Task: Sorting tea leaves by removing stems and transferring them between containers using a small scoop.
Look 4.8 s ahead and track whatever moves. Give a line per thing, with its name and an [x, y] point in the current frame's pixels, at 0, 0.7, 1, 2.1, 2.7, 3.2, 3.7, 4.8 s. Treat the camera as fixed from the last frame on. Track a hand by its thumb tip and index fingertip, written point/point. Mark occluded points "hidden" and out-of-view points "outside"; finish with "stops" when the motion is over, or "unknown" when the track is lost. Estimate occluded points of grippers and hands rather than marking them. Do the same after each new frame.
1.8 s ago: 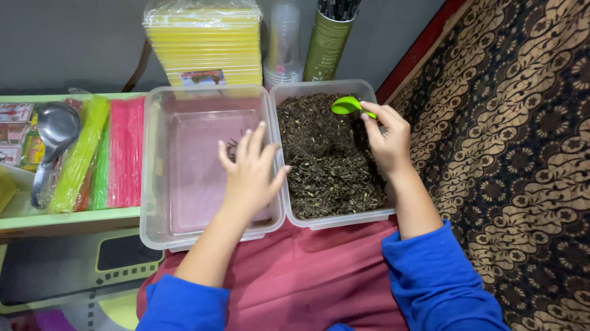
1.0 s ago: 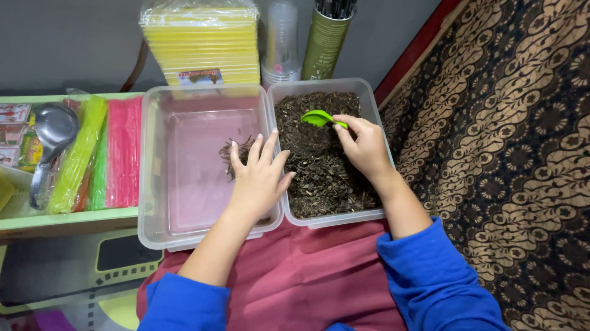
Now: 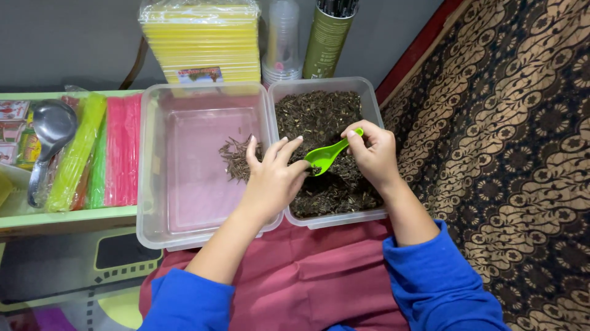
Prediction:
small green plastic scoop: [331, 152] [342, 123] [361, 97] [315, 108] [316, 114] [320, 118] [322, 117] [328, 148]
left hand: [304, 176]/[306, 167] [299, 170]/[299, 169] [275, 161]/[272, 161] [290, 174]/[286, 155] [290, 174]/[286, 155] [290, 174]/[286, 156] [288, 174]/[286, 155] [304, 164]/[291, 170]
right hand: [350, 131]/[341, 136] [362, 120]/[354, 117] [374, 110]/[371, 103] [326, 123]/[318, 114] [327, 125]/[320, 116] [335, 119]/[328, 114] [349, 109]/[340, 107] [345, 120]/[339, 125]

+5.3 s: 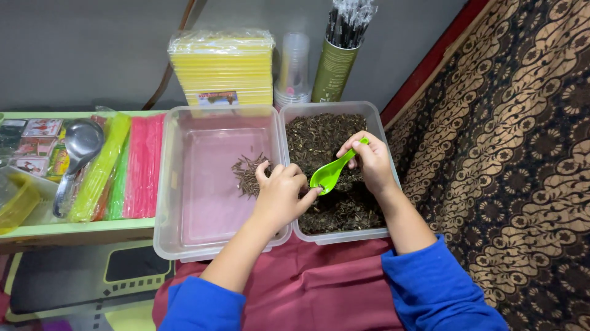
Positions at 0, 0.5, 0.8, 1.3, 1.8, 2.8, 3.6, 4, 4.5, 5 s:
small green plastic scoop: [335, 167] [335, 168] [335, 169] [335, 169] [335, 170] [337, 169] [336, 169] [337, 168] [345, 153] [342, 162]
left hand: [316, 192]/[302, 194] [317, 198]/[317, 189] [317, 198]/[317, 187] [317, 197]/[317, 190] [315, 200]/[316, 194] [315, 191]/[313, 187] [318, 192]/[313, 189] [318, 191]/[316, 187] [320, 194]/[321, 176] [316, 188]/[320, 181]
right hand: [352, 143]/[346, 147] [352, 143]/[347, 148] [353, 143]/[348, 148] [352, 143]/[346, 148] [352, 143]/[346, 148] [352, 142]/[347, 148] [351, 143]/[346, 148] [351, 142]/[346, 147] [374, 131]/[367, 135] [362, 137]/[356, 141]

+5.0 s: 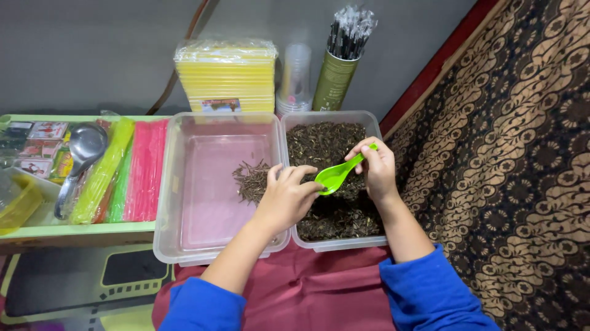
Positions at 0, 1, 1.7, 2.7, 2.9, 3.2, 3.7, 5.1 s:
small green plastic scoop: [342, 171] [340, 172] [329, 164] [326, 171] [326, 171] [325, 171] [323, 171] [333, 158]
left hand: [316, 196]/[320, 189] [312, 192]/[312, 189] [309, 194]/[314, 188] [311, 190]/[310, 186] [310, 187]/[308, 184] [311, 189]/[310, 187] [312, 189]/[311, 188] [269, 180]/[264, 170]
right hand: [362, 146]/[356, 150] [360, 147]/[354, 152] [330, 169]/[323, 167] [319, 186]/[316, 186] [319, 185]/[316, 186] [318, 188]/[317, 188] [318, 189]/[314, 188] [332, 164]/[326, 161]

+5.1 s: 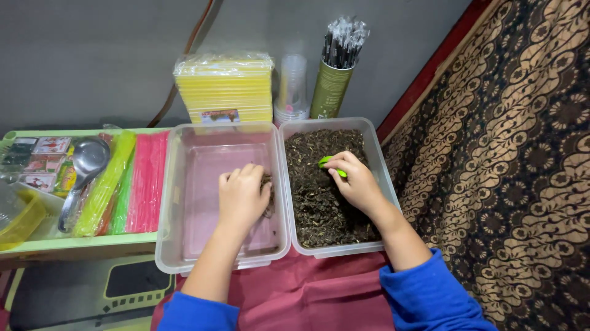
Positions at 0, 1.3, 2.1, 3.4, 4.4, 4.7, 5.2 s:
small green plastic scoop: [330, 165] [318, 211] [341, 178] [311, 177] [341, 158] [358, 140] [355, 131]
left hand: [267, 188]/[262, 179] [303, 206]/[297, 186] [303, 208]/[300, 191] [296, 196]/[291, 175] [301, 199]/[291, 178] stops
right hand: [329, 170]/[323, 167] [314, 194]/[318, 192] [341, 163]/[347, 161] [317, 181]/[308, 179] [347, 154]/[338, 151] [373, 138]/[366, 133] [368, 133]/[362, 128]

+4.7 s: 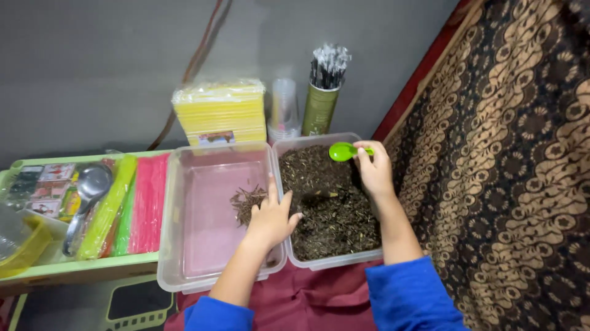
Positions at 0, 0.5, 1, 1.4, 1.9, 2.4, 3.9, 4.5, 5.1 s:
small green plastic scoop: [348, 151] [345, 142] [340, 147] [339, 152] [330, 172] [325, 177] [318, 191] stops
left hand: [300, 215]/[289, 194] [301, 213]/[289, 193] [299, 212]/[290, 188] [298, 201]/[294, 181] [303, 199]/[303, 180] [304, 196]/[305, 191] [244, 177]/[234, 172] [272, 177]/[271, 173] [300, 197]/[302, 187]
right hand: [363, 148]/[356, 144] [358, 144]/[352, 139] [350, 151]/[343, 147] [351, 150]/[345, 148] [348, 150]/[342, 154] [336, 156]/[331, 161] [314, 205]/[312, 200] [305, 198]/[308, 195] [301, 190]/[303, 189]

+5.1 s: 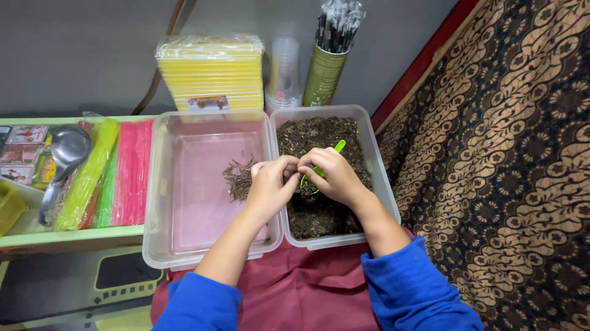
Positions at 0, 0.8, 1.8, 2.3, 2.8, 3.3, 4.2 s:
small green plastic scoop: [318, 170] [318, 170] [318, 170] [318, 170] [317, 170] [326, 135] [310, 141]
left hand: [298, 177]/[301, 166] [297, 173]/[298, 171] [298, 175]/[299, 172] [291, 168]/[292, 169] [253, 153]/[243, 148] [247, 144]/[249, 153] [260, 149]/[262, 151]
right hand: [300, 169]/[301, 168] [299, 167]/[303, 168] [302, 167]/[304, 166] [318, 146]/[318, 144] [322, 156]/[318, 141] [332, 139]/[324, 134] [320, 142]/[314, 135]

